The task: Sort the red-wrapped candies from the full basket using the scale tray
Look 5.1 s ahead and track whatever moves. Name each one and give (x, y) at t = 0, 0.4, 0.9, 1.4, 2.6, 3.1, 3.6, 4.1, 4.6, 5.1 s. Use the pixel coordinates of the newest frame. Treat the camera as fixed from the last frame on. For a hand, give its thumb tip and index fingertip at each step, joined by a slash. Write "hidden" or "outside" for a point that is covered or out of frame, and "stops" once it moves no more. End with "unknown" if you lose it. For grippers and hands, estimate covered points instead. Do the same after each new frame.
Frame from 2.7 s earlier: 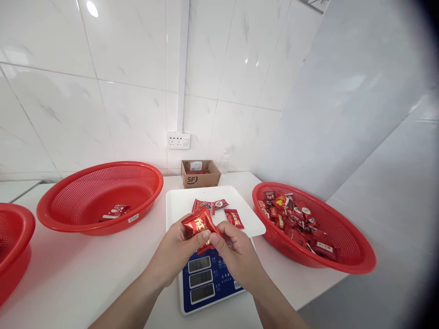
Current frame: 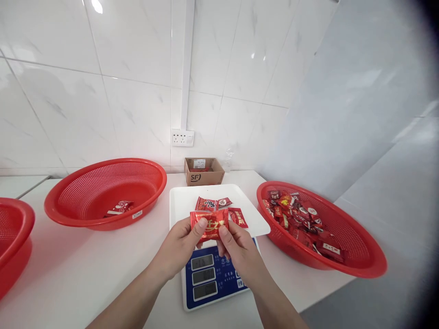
bright red candy with gold lettering: (209, 224) (206, 227) (208, 232) (212, 239) (211, 228) (212, 226) (214, 234) (215, 239) (214, 238) (213, 233)
left hand: (210, 217)/(207, 239) (210, 218)/(208, 237) (209, 216)/(203, 233) (213, 222)/(204, 241) (220, 228)/(214, 250) (221, 234)/(220, 250) (224, 240)/(221, 248) (229, 259)/(231, 256) (217, 227)/(214, 243) (219, 232)/(225, 234)
right hand: (219, 225)/(214, 238) (215, 227)/(206, 239) (211, 234)/(210, 246) (217, 228)/(223, 243) (223, 227)/(215, 244) (223, 228)/(218, 252) (222, 224)/(218, 240) (219, 229)/(222, 246) (218, 227)/(225, 247) (220, 226)/(216, 238)

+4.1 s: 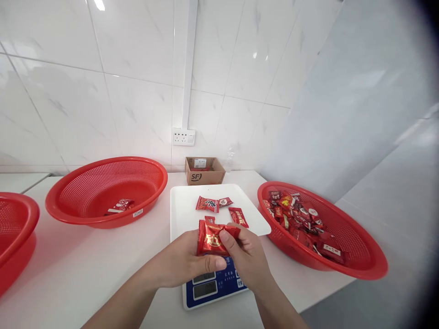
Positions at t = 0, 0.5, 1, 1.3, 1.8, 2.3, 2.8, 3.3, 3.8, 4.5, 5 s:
bright red candy with gold lettering: (215, 239) (215, 238) (214, 233) (217, 234) (214, 233) (221, 225) (218, 224) (209, 228) (209, 243) (206, 236) (207, 247)
left hand: (230, 258)/(232, 255) (218, 227)/(214, 242) (220, 231)/(225, 234) (219, 230)/(226, 235) (217, 229)/(221, 239) (219, 225)/(221, 241) (219, 227)/(218, 246) (210, 220)/(204, 227) (220, 236)/(216, 241) (215, 227)/(214, 235) (221, 232)/(218, 245)
right hand: (220, 229)/(222, 246) (219, 227)/(225, 247) (221, 225)/(217, 238) (220, 226)/(218, 240) (223, 228)/(214, 241) (223, 225)/(217, 240) (222, 226)/(222, 243) (216, 234)/(215, 243) (215, 235)/(225, 251) (213, 232)/(211, 245) (213, 244)/(207, 249)

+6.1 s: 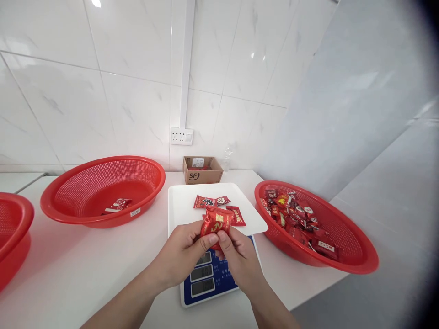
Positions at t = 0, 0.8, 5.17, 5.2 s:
bright red candy with gold lettering: (216, 225) (224, 215) (217, 217) (217, 217)
red candy with black-and-white print: (205, 202) (205, 202) (173, 182) (168, 181)
left hand: (222, 234)/(220, 248) (196, 211)/(197, 204) (174, 185)/(177, 183) (168, 183)/(170, 181)
right hand: (219, 230)/(212, 244) (227, 210)/(228, 213) (267, 246)/(265, 260) (267, 246)/(265, 260)

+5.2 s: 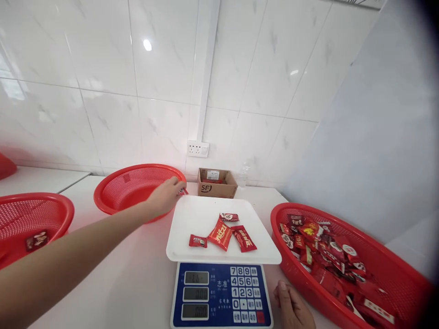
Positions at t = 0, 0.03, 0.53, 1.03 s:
left hand: (181, 194)/(185, 192) (176, 190)/(179, 189) (203, 245)/(200, 240) (211, 222)/(208, 203)

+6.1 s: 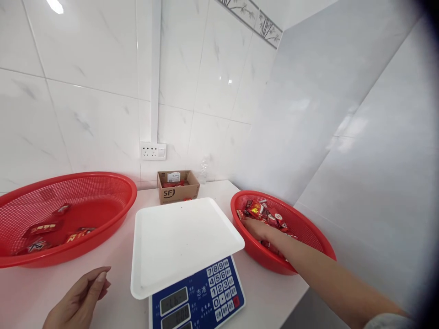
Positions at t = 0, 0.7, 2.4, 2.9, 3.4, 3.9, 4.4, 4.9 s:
silver-white candy: hidden (213, 219) (180, 233) (180, 233) (180, 233) (180, 233) (178, 236) (180, 229)
small orange-red candy: hidden (209, 202) (188, 212) stops
dark red candy with white emblem: hidden hidden hidden hidden (247, 190) (203, 222) hidden hidden
dark red patterned candy: hidden hidden hidden hidden (241, 197) (207, 255) stops

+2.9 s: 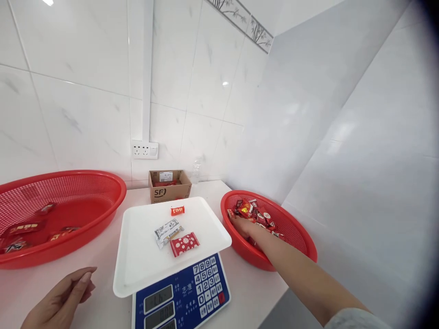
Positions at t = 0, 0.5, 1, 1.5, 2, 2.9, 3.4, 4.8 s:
dark red candy with white emblem: hidden (236, 190) (192, 221) hidden hidden (189, 223) hidden (187, 227)
dark red patterned candy: hidden (227, 196) (190, 251) stops

